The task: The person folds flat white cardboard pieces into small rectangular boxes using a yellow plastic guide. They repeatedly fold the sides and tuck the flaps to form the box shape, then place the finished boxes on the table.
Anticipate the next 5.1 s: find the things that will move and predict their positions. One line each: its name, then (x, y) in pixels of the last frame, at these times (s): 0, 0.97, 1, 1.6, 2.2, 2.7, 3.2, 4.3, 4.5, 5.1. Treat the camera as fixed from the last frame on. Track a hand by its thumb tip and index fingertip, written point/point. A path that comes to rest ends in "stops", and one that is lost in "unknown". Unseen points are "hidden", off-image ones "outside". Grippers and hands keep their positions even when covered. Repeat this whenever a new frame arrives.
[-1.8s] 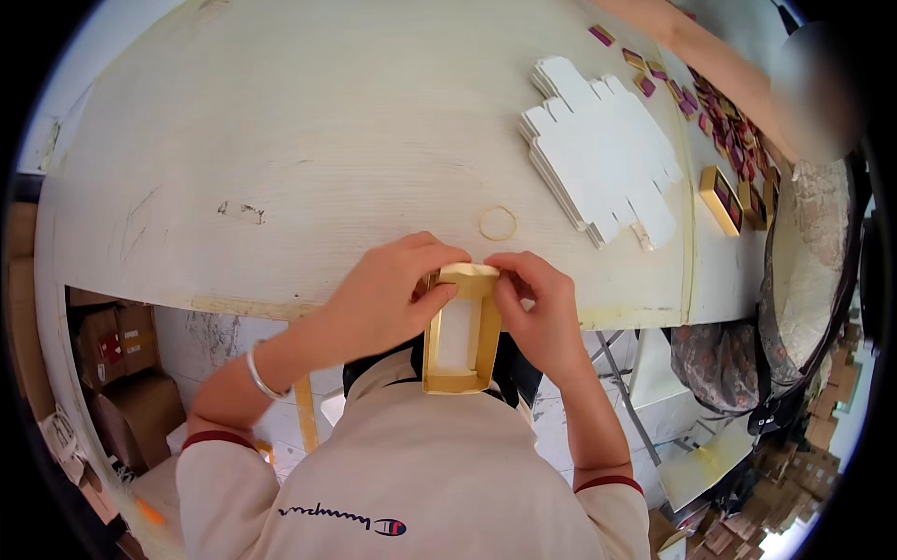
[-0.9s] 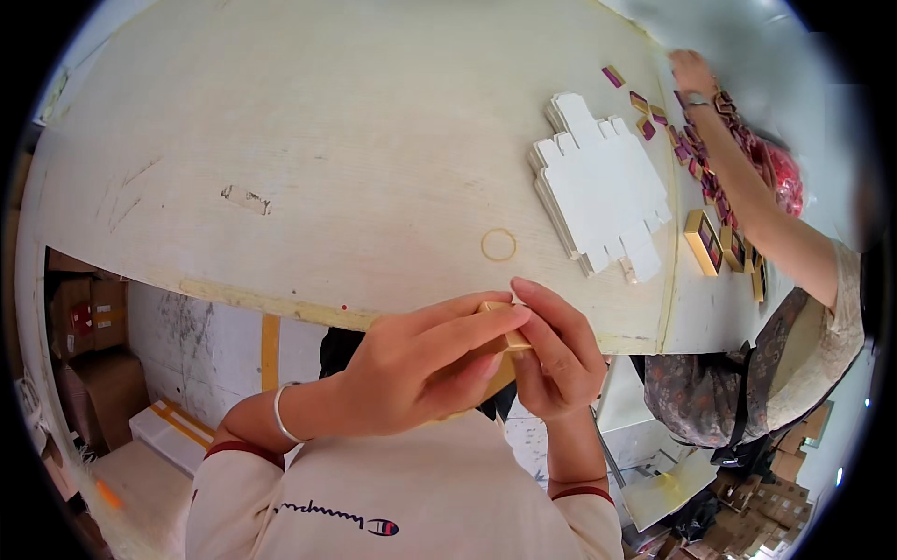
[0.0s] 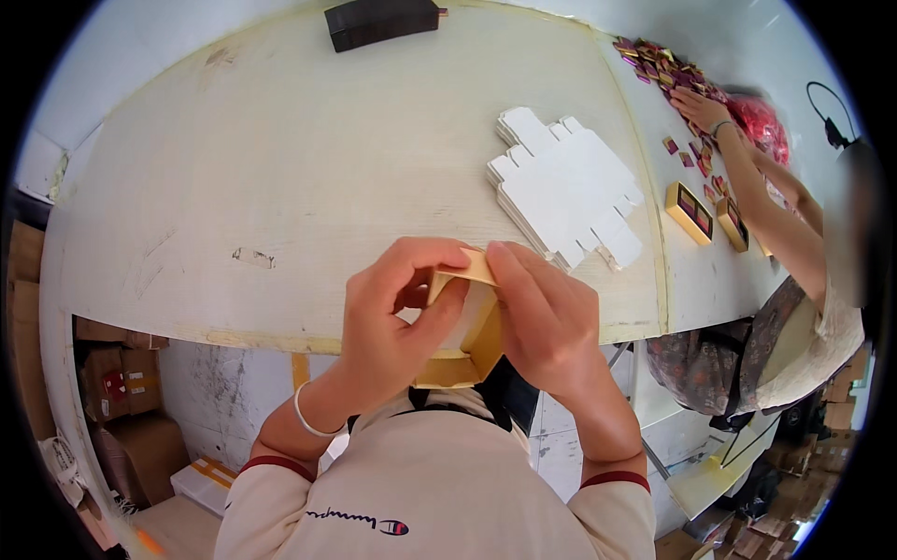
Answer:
gold cardboard box tray: (460, 322) (473, 292) (473, 292) (465, 275) (472, 284) (539, 302) (642, 301) (666, 269) stops
left hand: (457, 281)/(463, 261) (477, 229)/(494, 214) (482, 225)/(499, 211) (473, 210)/(483, 207) (446, 338)/(438, 302) (482, 337)/(472, 324) (517, 430)/(531, 411) (463, 180)/(456, 174) (453, 290)/(448, 279) (422, 421)/(438, 392)
right hand: (502, 298)/(486, 246) (511, 236)/(515, 229) (511, 233)/(517, 232) (500, 230)/(500, 230) (510, 301)/(513, 267) (567, 329)/(574, 308) (654, 328)/(663, 307) (545, 279)/(547, 250) (537, 266)/(537, 237) (571, 254)/(575, 233)

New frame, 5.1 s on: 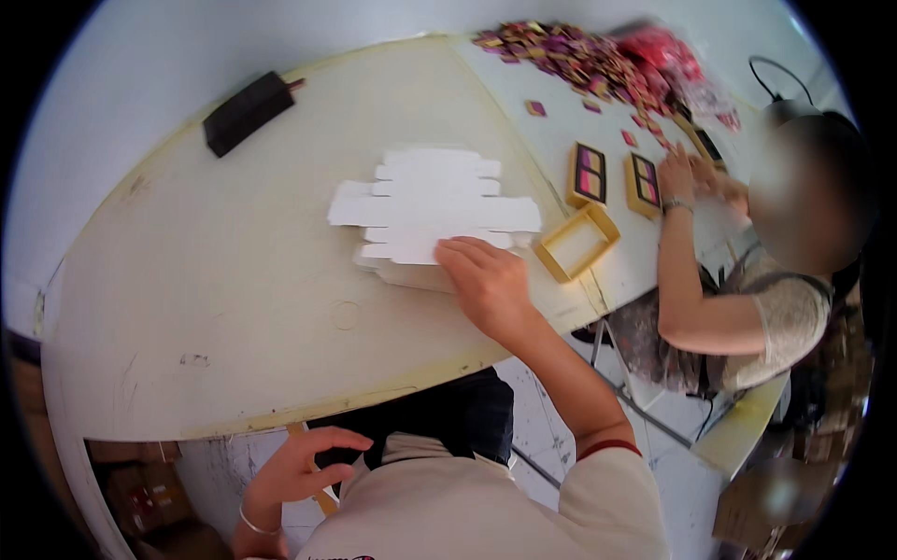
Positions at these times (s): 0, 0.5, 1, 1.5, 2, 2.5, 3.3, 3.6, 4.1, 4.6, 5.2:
white and gold cardboard box blank: (435, 207) (326, 313) (316, 311) (321, 337) (316, 338) (313, 339) (311, 329) (320, 330) stops
stack of flat white cardboard blanks: (421, 272) (421, 272) (425, 195) (415, 201) stops
left hand: (354, 474)/(364, 444) (294, 357)/(295, 335) (283, 362)/(287, 338) (251, 368)/(239, 334) (296, 392)/(291, 374) (303, 401)/(292, 383) (321, 397)/(305, 396) (312, 358)/(305, 348) (311, 382)/(316, 361) (315, 388)/(320, 366) (316, 381)/(314, 362)
right hand: (449, 272)/(442, 251) (395, 395)/(396, 339) (481, 274)/(496, 228) (410, 374)/(382, 360) (393, 379)/(382, 354) (398, 373)/(388, 356) (369, 392)/(369, 379) (360, 340)/(362, 331) (364, 341)/(362, 329) (377, 376)/(361, 354) (380, 371)/(365, 354)

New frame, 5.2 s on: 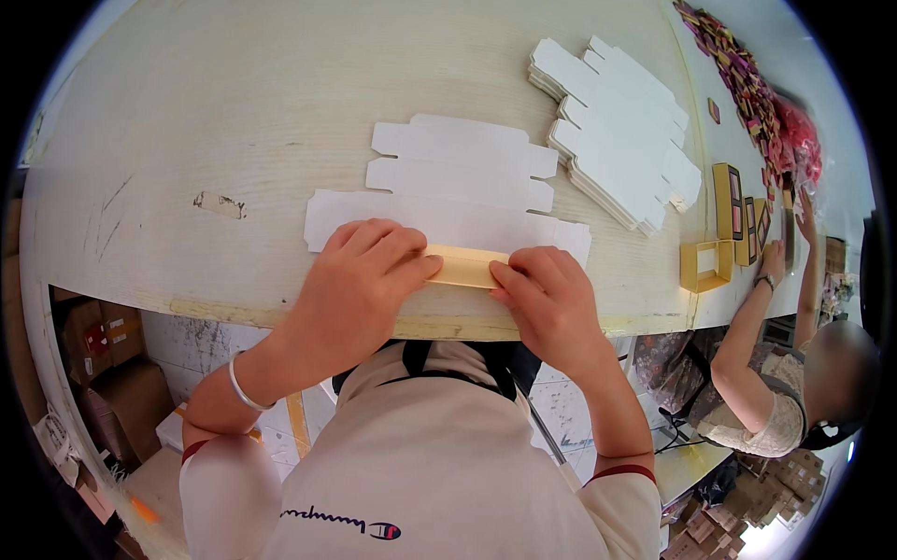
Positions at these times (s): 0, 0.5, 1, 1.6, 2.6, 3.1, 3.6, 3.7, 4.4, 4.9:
white and gold cardboard box blank: (455, 213) (452, 214) (451, 215) (425, 236) (398, 259) (405, 268) (406, 252) (408, 259) (406, 248) (405, 247)
left hand: (416, 285)/(427, 260) (434, 276)/(424, 266) (405, 268)/(394, 263) (351, 247)/(363, 243) (391, 356)/(370, 307) (389, 346)/(374, 316) (388, 283)/(381, 276) (388, 289)/(379, 281) (380, 316)/(375, 291) (376, 308)/(368, 286)
right hand: (498, 297)/(498, 274) (492, 282)/(488, 271) (489, 290)/(504, 292) (540, 293)/(500, 256) (457, 326)/(432, 281) (428, 216)/(435, 212) (444, 222)/(445, 186) (473, 266)/(486, 228) (460, 270)/(450, 259) (453, 312)/(452, 275)

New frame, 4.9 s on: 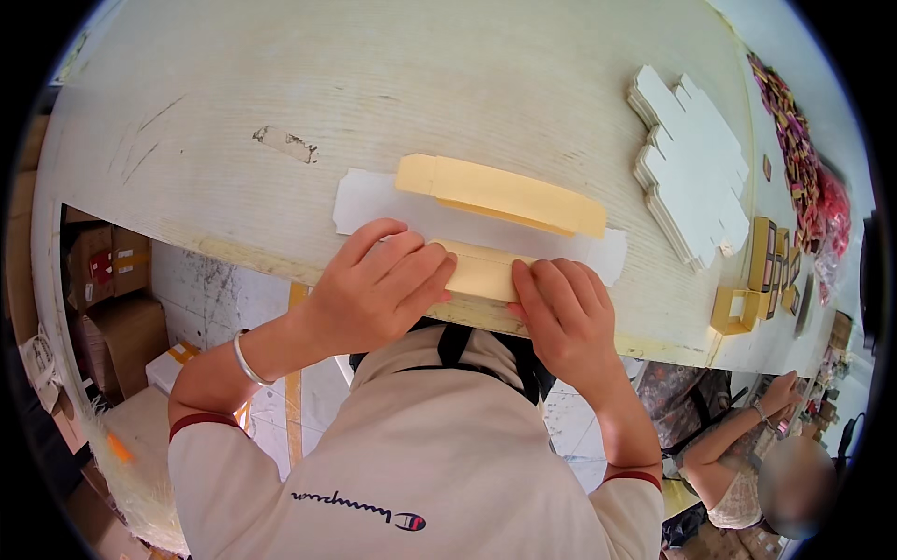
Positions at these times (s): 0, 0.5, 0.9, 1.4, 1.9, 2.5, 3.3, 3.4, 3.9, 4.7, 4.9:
white and gold cardboard box blank: (482, 231) (485, 227) (487, 223) (484, 246) (490, 251) (513, 211) (480, 209) (479, 213) (482, 215) stops
left hand: (439, 287)/(438, 263) (441, 248)/(442, 242) (443, 248)/(440, 241) (449, 256)/(452, 252) (440, 249)/(444, 258) (489, 249)/(497, 236) (412, 261)/(416, 266) (408, 267)/(414, 271) (428, 293)/(433, 285) (424, 317)/(430, 298) (428, 318)/(427, 298)
right hand: (512, 305)/(523, 269) (518, 279)/(512, 256) (508, 288)/(521, 272) (517, 252)/(521, 247) (522, 260)/(522, 251) (536, 245)/(530, 232) (518, 285)/(515, 283) (517, 288)/(515, 285) (508, 304)/(509, 289) (505, 328)/(499, 304) (505, 336)/(495, 302)

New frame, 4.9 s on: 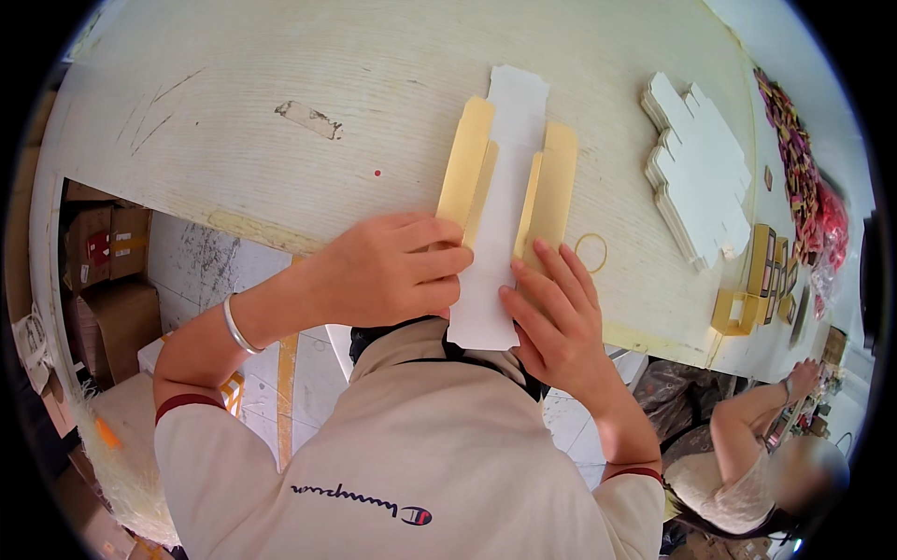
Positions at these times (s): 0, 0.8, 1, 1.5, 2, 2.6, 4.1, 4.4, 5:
white and gold cardboard box blank: (502, 207) (502, 186) (503, 186) (503, 190) (495, 208) (497, 207) (477, 190) (477, 187) (466, 183)
left hand: (440, 303)/(442, 282) (469, 272)/(460, 260) (475, 271)/(467, 248) (417, 295)/(447, 266) (438, 281)/(446, 277) (445, 270)/(450, 268) (444, 265)/(453, 260) (452, 270)/(462, 272) (459, 259)/(459, 250)
right hand: (515, 326)/(508, 290) (506, 272)/(514, 261) (515, 270)/(528, 268) (519, 279)/(527, 266) (519, 318)/(511, 300) (509, 320)/(499, 306) (523, 268)/(510, 259) (525, 274)/(506, 259) (488, 263)/(493, 253)

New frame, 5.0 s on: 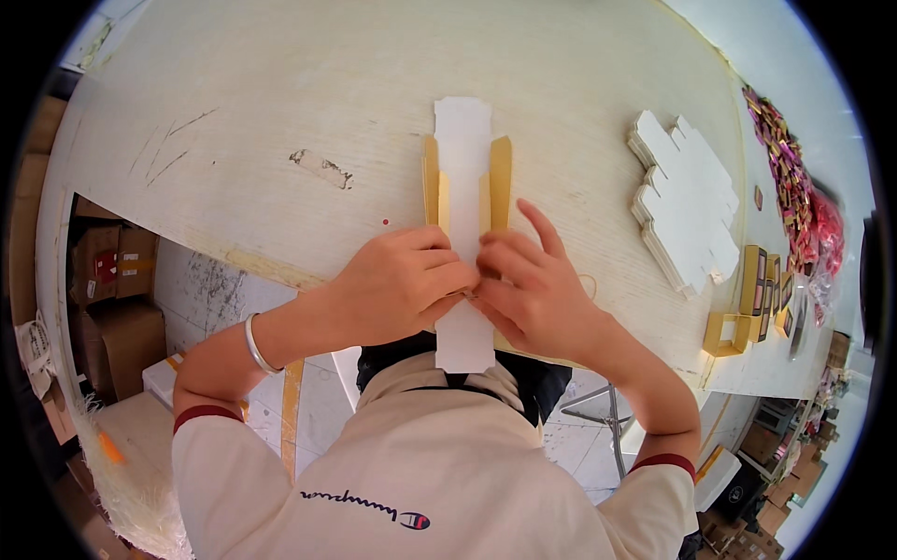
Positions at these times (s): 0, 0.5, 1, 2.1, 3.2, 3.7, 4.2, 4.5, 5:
white and gold cardboard box blank: (464, 228) (465, 227) (500, 232) (506, 211) (502, 246) (500, 247) (506, 244) (514, 245) (515, 247)
left hand: (458, 298)/(459, 290) (467, 301)/(471, 290) (483, 299)/(484, 292) (464, 307)/(486, 285) (456, 339)/(473, 332) (463, 344)/(474, 332) (477, 331)/(479, 310) (476, 341)/(489, 315) (463, 337)/(479, 319)
right hand: (485, 300)/(490, 292) (482, 297)/(484, 274) (528, 299)/(520, 286) (517, 297)/(517, 280) (513, 347)/(510, 338) (501, 357)/(509, 338) (505, 331)/(512, 326) (503, 330)/(509, 312) (494, 355)/(502, 324)

